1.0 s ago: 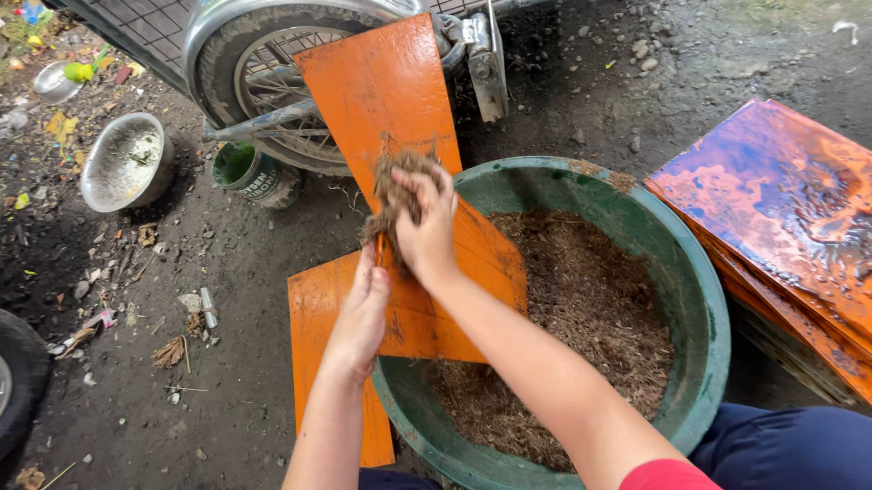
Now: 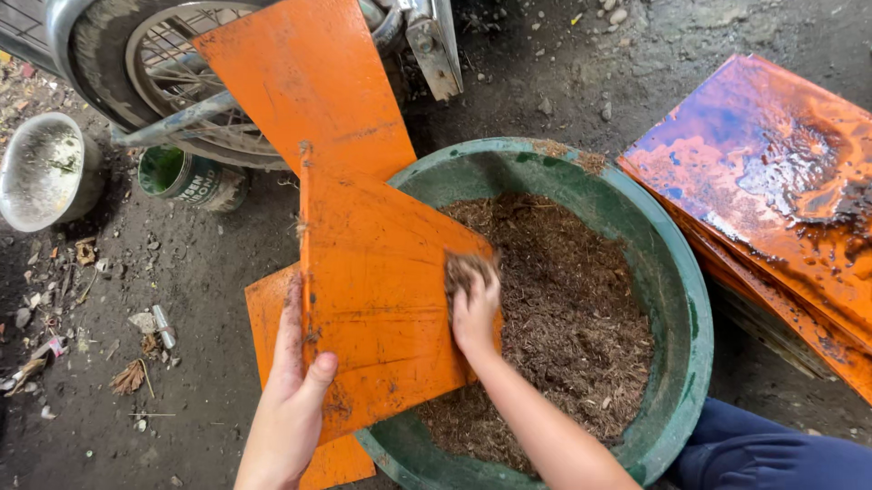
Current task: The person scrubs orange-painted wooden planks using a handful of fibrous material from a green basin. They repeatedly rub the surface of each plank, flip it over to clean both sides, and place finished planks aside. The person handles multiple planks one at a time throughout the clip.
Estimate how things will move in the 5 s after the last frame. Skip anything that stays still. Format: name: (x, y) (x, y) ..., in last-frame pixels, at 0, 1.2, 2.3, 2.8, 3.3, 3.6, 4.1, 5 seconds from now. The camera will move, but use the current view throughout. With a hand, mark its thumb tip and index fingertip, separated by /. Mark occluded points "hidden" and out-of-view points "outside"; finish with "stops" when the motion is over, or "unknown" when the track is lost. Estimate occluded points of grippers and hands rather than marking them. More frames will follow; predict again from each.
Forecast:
orange painted wooden plank: (388, 299) (387, 313) (391, 305) (385, 307) (368, 305) (359, 309) (348, 320) (359, 305)
handful of brown fibrous material: (466, 272) (524, 361) hidden (505, 353) (458, 303) (507, 300) (369, 254) (396, 252)
left hand: (335, 349)/(296, 292) (355, 325)/(299, 266) (377, 305)/(319, 244) (327, 326)/(285, 269) (287, 354)/(252, 299) (283, 370)/(238, 314) (282, 374)/(239, 310) (284, 336)/(259, 291)
right hand: (463, 280)/(467, 258) (523, 408)/(519, 369) (471, 422)/(443, 401) (484, 366)/(486, 343) (444, 295)/(457, 284) (488, 287)/(507, 284) (364, 272)/(374, 235) (396, 259)/(395, 234)

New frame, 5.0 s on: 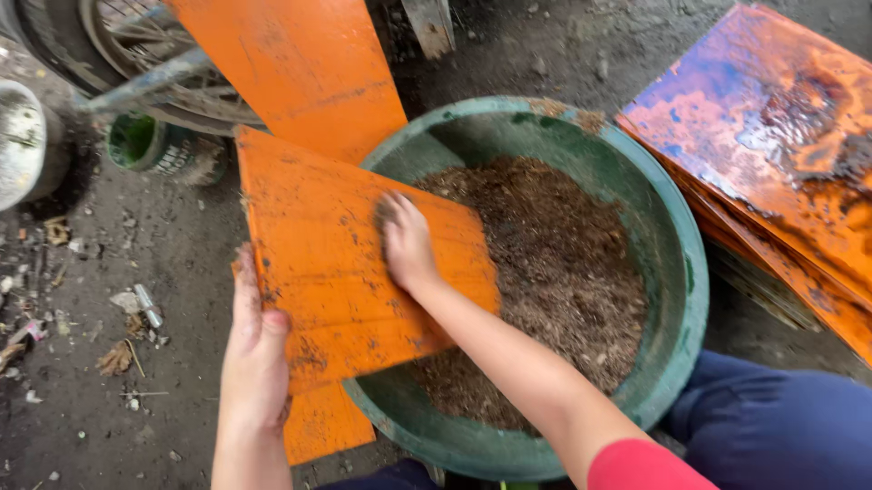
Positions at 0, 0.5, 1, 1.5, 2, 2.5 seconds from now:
handful of brown fibrous material: (388, 215) (379, 285) (394, 267) (408, 249) (421, 232) hidden
left hand: (278, 297)/(248, 254) (243, 305)/(244, 258) (261, 297)/(247, 248) (257, 293)/(235, 251) (301, 302)/(258, 252) (314, 311)/(255, 256)
right hand: (389, 222)/(387, 197) (381, 310)/(361, 286) (500, 306)/(497, 282) (543, 311)/(562, 270) (414, 254)/(422, 219) (443, 189)/(447, 179)

